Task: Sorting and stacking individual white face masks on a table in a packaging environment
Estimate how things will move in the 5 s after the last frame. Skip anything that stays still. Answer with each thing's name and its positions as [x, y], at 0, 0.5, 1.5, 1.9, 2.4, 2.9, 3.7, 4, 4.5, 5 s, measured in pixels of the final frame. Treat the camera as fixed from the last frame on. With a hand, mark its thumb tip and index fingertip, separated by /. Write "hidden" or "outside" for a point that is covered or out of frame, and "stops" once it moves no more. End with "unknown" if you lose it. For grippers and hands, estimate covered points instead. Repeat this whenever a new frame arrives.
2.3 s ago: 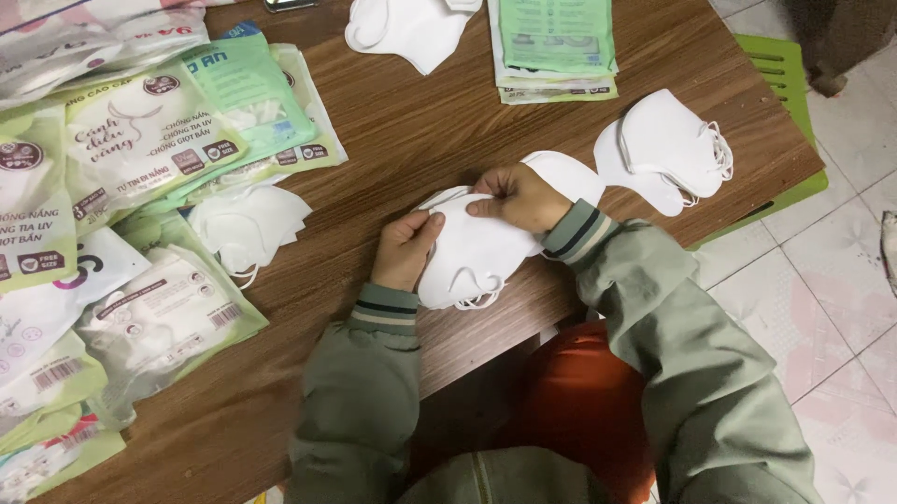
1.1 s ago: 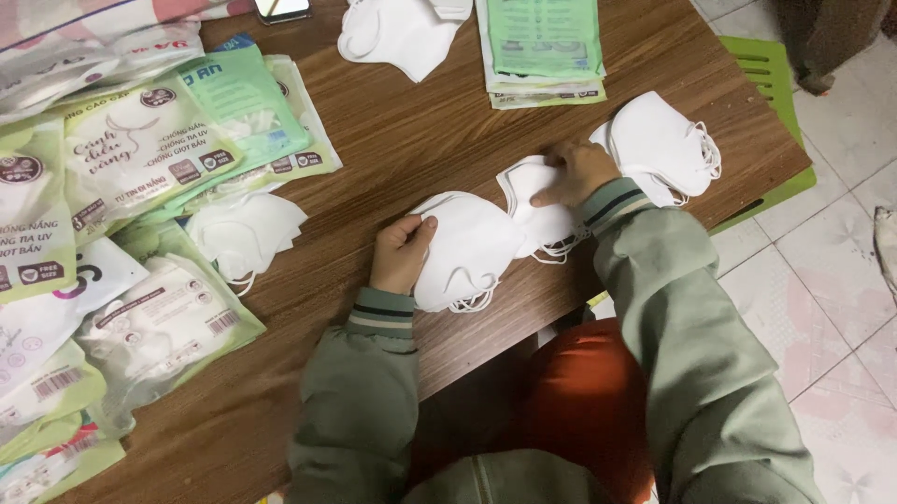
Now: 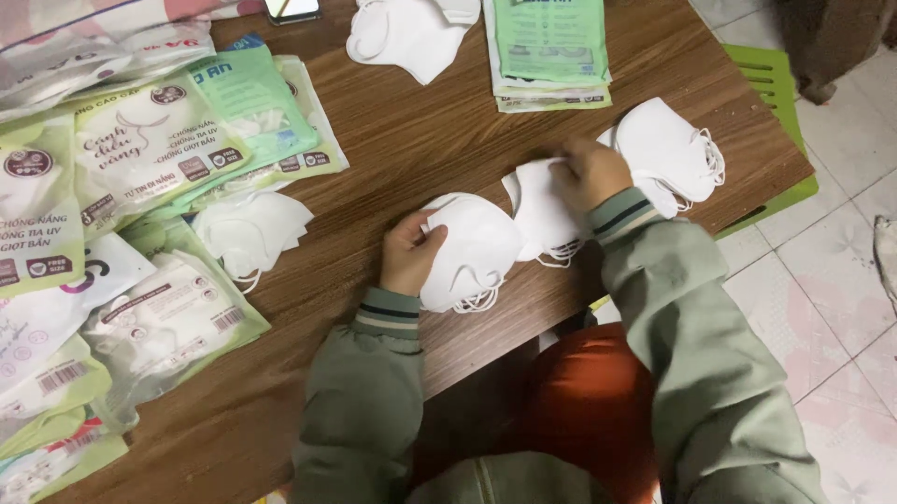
white face mask: [547, 204] [522, 236] [477, 251] [472, 249] hidden hidden hidden hidden hidden hidden
white face mask: hidden hidden [545, 206] [574, 155] [489, 249] [477, 254] [472, 247] [468, 251] hidden hidden
white face mask: hidden hidden hidden hidden [558, 186] [558, 186] [558, 186] [552, 202] [502, 242] [473, 247]
left hand: [443, 229]/[438, 213] [443, 225]/[448, 214] [451, 225]/[447, 230] [447, 224]/[448, 222] [444, 217]/[446, 221] [449, 223]/[448, 227] [429, 223]/[436, 220] [434, 223]/[439, 223] [437, 221]/[441, 220] [433, 216]/[443, 216]
right hand: [550, 167]/[555, 156] [532, 186]/[532, 173] [532, 212]/[551, 155] [604, 132]/[610, 129] [491, 213]/[495, 211] [497, 209]/[501, 202] [538, 197]/[559, 163] [554, 170]/[561, 154] [493, 202]/[496, 195] [474, 213]/[477, 207]

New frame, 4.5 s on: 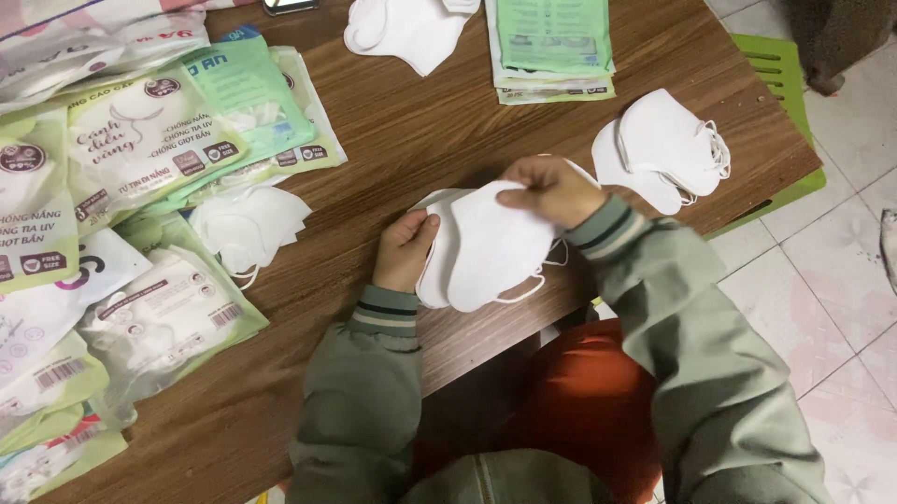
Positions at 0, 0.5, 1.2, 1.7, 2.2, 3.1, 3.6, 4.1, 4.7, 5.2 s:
stack of white face masks: [451, 252] [466, 250] [469, 250] [471, 251] [466, 253] [478, 246] [469, 254] [460, 258] [451, 253] [457, 259]
white face mask: [495, 244] [468, 245] [484, 248] [494, 247] hidden hidden hidden hidden hidden hidden
white face mask: hidden [557, 188] [557, 188] [562, 192] [531, 239] [512, 240] [491, 244] hidden hidden hidden
white face mask: hidden hidden hidden hidden hidden [544, 194] [558, 166] [471, 259] [429, 262] [446, 273]
left hand: [436, 215]/[440, 215] [432, 211]/[442, 211] [444, 227]/[446, 202] [457, 231]/[457, 213] [442, 212]/[454, 211] [457, 222]/[451, 232] [449, 219]/[444, 220] [422, 249]/[428, 256] [364, 254]/[376, 246] [401, 259]/[400, 247]
right hand: [493, 197]/[495, 190] [473, 207]/[476, 202] [540, 190]/[561, 154] [555, 165]/[565, 151] [502, 208]/[503, 197] [541, 188]/[566, 161] [593, 130]/[603, 117] [480, 219]/[484, 211] [526, 182]/[547, 151] [546, 183]/[562, 165]

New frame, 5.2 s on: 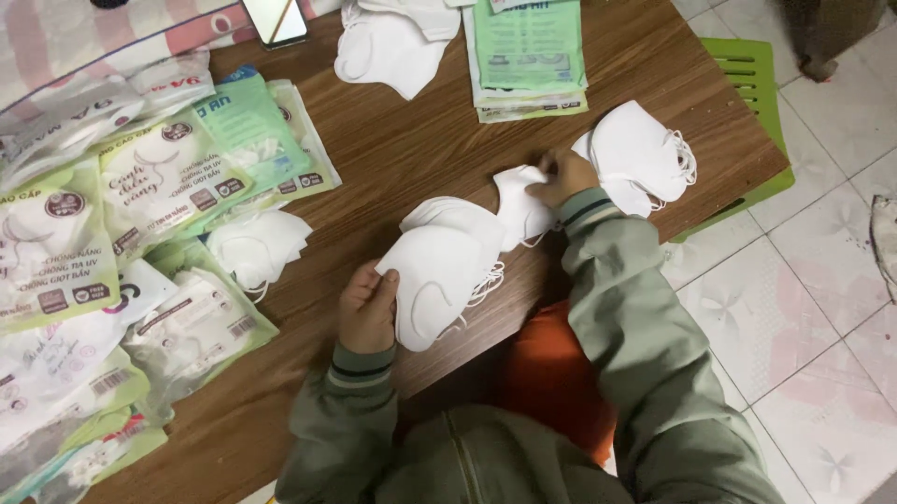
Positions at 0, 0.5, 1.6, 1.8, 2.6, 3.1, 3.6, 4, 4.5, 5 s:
stack of white face masks: [443, 267] [416, 262] [428, 276] [425, 283] [434, 282] [446, 269] [478, 209] [503, 191] stops
white face mask: [432, 281] [417, 259] hidden hidden hidden hidden hidden hidden hidden hidden
white face mask: [523, 203] [491, 253] [431, 277] [429, 282] [438, 281] [435, 273] [472, 207] [517, 182] stops
small stack of white face masks: hidden hidden hidden hidden hidden hidden [369, 256] [410, 230] [415, 237] [411, 241]
left hand: [389, 272]/[389, 260] [376, 259]/[378, 247] [389, 266]/[399, 254] [392, 270]/[402, 257] [402, 270]/[406, 258] [413, 283]/[414, 266] [351, 255]/[346, 242] [395, 225]/[394, 212] stops
right hand: [529, 189]/[543, 171] [515, 221]/[517, 184] [472, 208]/[466, 209] [447, 248]/[450, 220] [446, 231]/[446, 223] [426, 239]/[421, 225] [465, 254]/[441, 214] [514, 179]/[539, 127] [513, 184]/[543, 141] [526, 174]/[548, 136]

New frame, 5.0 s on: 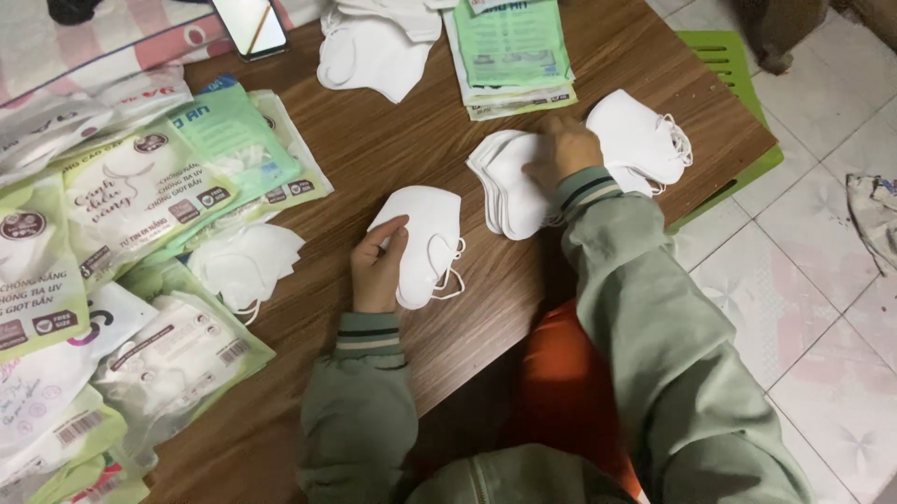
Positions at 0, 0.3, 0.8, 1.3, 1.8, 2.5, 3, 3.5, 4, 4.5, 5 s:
white face mask: hidden hidden hidden hidden hidden [514, 172] [514, 172] [514, 172] [514, 184] [437, 226] [431, 236]
white face mask: hidden hidden [517, 175] [517, 175] [521, 187] [435, 240] [428, 240] [437, 241] [435, 241] hidden hidden
white face mask: [519, 182] [520, 177] [437, 246] [432, 248] [433, 247] hidden hidden hidden hidden hidden hidden
left hand: [404, 229]/[402, 216] [399, 226]/[402, 214] [408, 220]/[419, 229] [399, 225]/[408, 229] [402, 222]/[411, 225] [392, 219]/[409, 225] [406, 223]/[415, 226] [406, 222]/[412, 222] [402, 221]/[408, 222] [399, 215]/[408, 213] [406, 222]/[412, 221]
right hand: [527, 170]/[546, 130] [535, 136]/[545, 122] [441, 206]/[445, 197] [521, 186]/[536, 142] [532, 152]/[543, 148] [456, 192]/[455, 189] [475, 177]/[479, 168] [516, 196]/[528, 145] [519, 174]/[532, 153] [444, 209]/[453, 187] [436, 222]/[449, 191]

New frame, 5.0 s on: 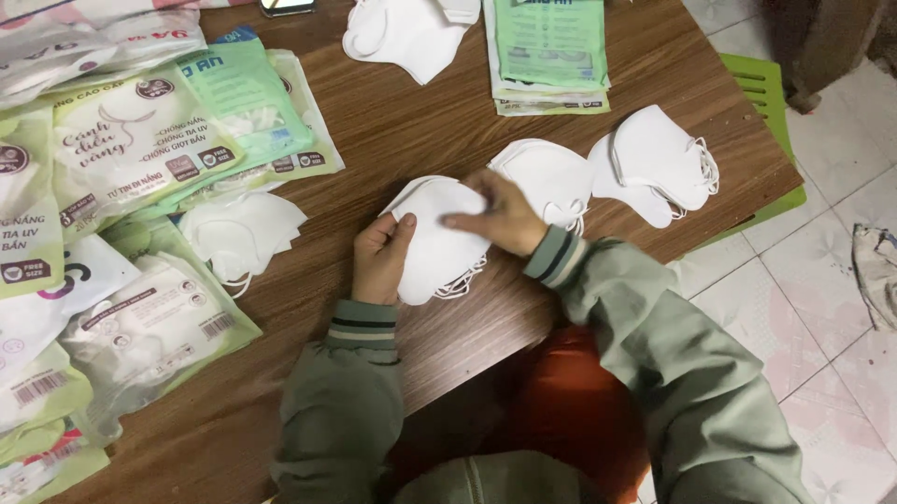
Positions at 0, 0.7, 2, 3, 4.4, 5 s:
white face mask: hidden hidden hidden [533, 195] [454, 240] [451, 244]
white face mask: [545, 181] [545, 181] [513, 197] [446, 247] hidden hidden
left hand: [412, 215]/[418, 214] [421, 231]/[432, 218] [414, 228]/[420, 211] [421, 218]/[424, 220] stops
right hand: [444, 219]/[462, 188] [538, 190]/[571, 147] [534, 170]/[534, 160] [527, 188]/[554, 147] [476, 189]/[476, 181] [516, 170]/[525, 142]

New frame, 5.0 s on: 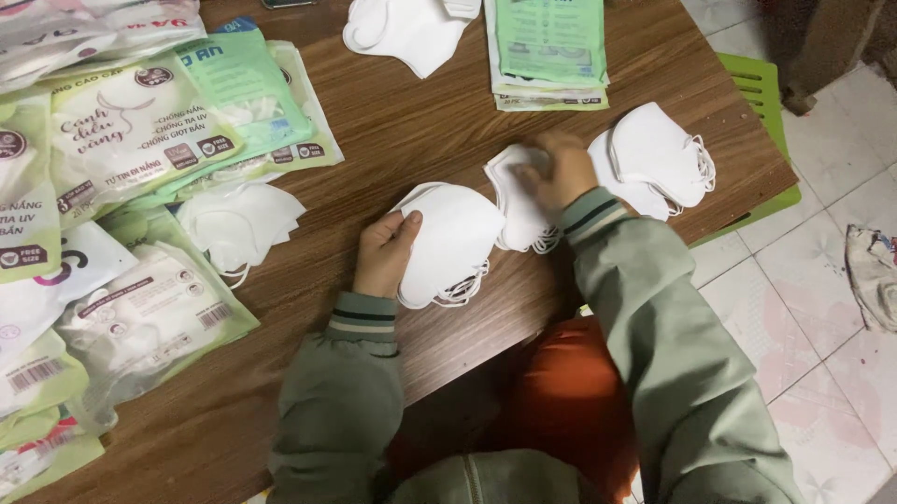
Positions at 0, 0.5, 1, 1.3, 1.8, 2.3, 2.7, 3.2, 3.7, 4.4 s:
white face mask: hidden hidden hidden hidden [536, 194] [536, 194] [536, 194] [536, 194] [534, 191] [532, 170]
white face mask: [524, 196] [524, 196] [529, 191] [464, 234] [452, 244] [446, 239] [446, 240] [447, 240] [445, 238] [431, 238]
white face mask: [450, 241] [441, 239] [430, 228] hidden hidden hidden hidden hidden hidden hidden
small stack of white face masks: [447, 245] [439, 243] [427, 234] [438, 244] [443, 243] [441, 242] [440, 243] [441, 242] [440, 241] [429, 240]
left hand: [418, 211]/[427, 218] [407, 215]/[412, 216] [388, 214]/[400, 227] [408, 215]/[418, 213] [427, 217]/[433, 211] [414, 216]/[389, 174] [418, 221]/[424, 204] [419, 221]/[424, 204] [420, 219]/[422, 202] [415, 209]/[424, 202]
right hand: [515, 168]/[525, 140] [522, 187]/[549, 154] [528, 183]/[542, 157] [467, 225]/[471, 199] [444, 233]/[449, 207] [529, 186]/[554, 154] [529, 186]/[554, 155] [543, 174]/[558, 156] [555, 152]/[570, 132] [584, 123]/[591, 99]

